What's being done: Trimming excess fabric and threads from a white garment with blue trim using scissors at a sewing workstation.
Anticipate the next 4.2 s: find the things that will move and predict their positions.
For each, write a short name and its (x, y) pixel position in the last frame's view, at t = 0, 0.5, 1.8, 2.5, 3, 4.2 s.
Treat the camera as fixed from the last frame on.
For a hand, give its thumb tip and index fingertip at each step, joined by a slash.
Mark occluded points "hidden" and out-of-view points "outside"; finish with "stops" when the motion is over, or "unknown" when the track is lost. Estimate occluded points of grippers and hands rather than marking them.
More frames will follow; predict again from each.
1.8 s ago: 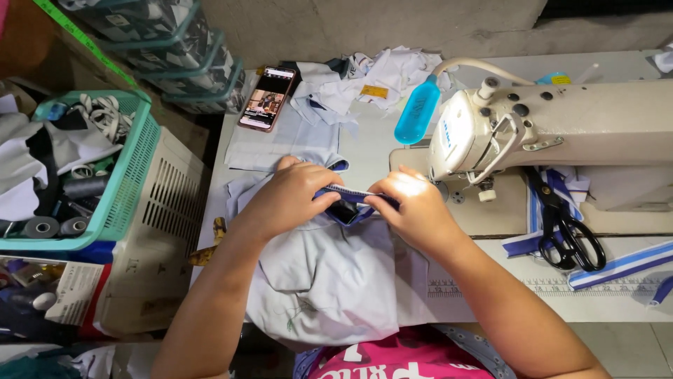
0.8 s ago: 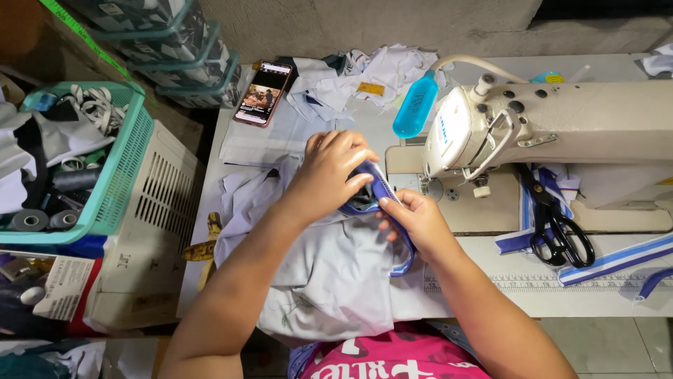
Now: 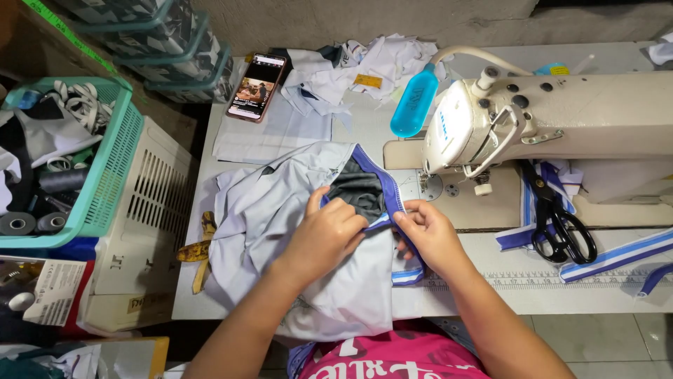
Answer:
left hand: (361, 234)/(360, 226) (374, 230)/(373, 226) (391, 232)/(396, 218) (394, 225)/(395, 226) (384, 235)/(384, 235) (386, 211)/(384, 206)
right hand: (398, 217)/(398, 211) (404, 225)/(400, 222) (393, 229)/(393, 234) (401, 225)/(396, 230) (397, 223)/(400, 218) (397, 226)/(400, 220)

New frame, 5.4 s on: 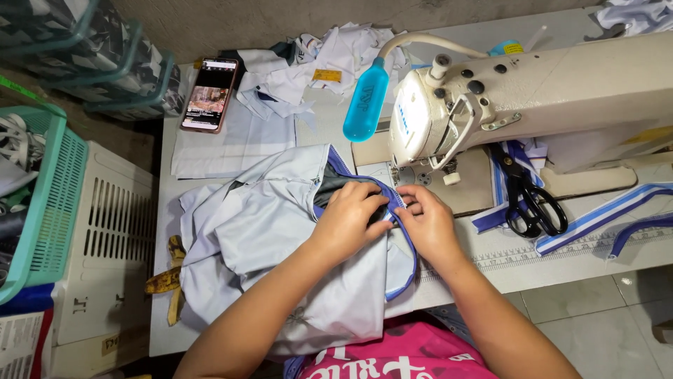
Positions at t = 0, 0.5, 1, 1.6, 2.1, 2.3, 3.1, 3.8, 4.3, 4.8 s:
left hand: (386, 225)/(385, 203) (370, 204)/(372, 204) (366, 209)/(365, 209) (336, 184)/(340, 187) (348, 190)/(348, 187) (353, 208)/(351, 198) (368, 224)/(362, 233) (364, 227)/(364, 224) (358, 216)/(360, 220) (346, 205)/(347, 209)
right hand: (400, 210)/(399, 191) (380, 220)/(383, 192) (394, 196)/(391, 183) (385, 214)/(390, 215) (385, 200)/(388, 179) (386, 200)/(387, 175) (396, 208)/(376, 228) (389, 212)/(389, 198) (373, 222)/(378, 206) (365, 208)/(365, 209)

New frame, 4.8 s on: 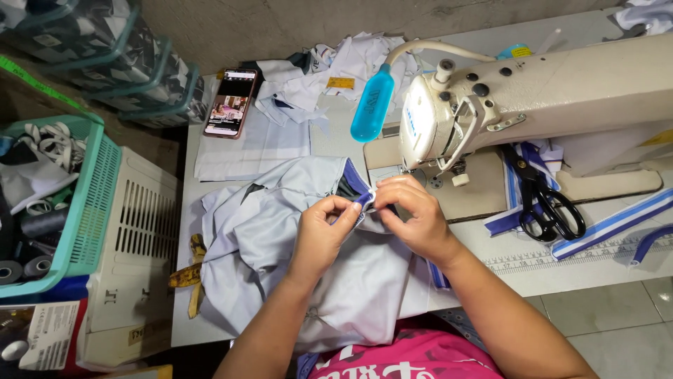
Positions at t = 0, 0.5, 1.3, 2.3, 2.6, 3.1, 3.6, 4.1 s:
white garment with blue trim: (303, 249) (305, 251) (303, 249) (307, 250) (308, 252) (303, 243) (301, 239) (301, 236)
black-handled scissors: (540, 196) (540, 196) (540, 196) (540, 196) (539, 194) (560, 292) (451, 295) (452, 293)
left hand: (358, 205)/(360, 208) (365, 218)/(364, 210) (360, 210)/(359, 212) (371, 206)/(372, 212) (368, 210)/(358, 204) (368, 211)/(372, 202) (379, 221)/(378, 204) (379, 220)/(379, 202)
right hand: (377, 207)/(376, 208) (372, 209)/(374, 208) (374, 216)/(374, 216) (421, 216)/(422, 218) (541, 215)/(561, 198) (593, 347)/(572, 307) (479, 358)/(466, 335) (484, 349)/(466, 331)

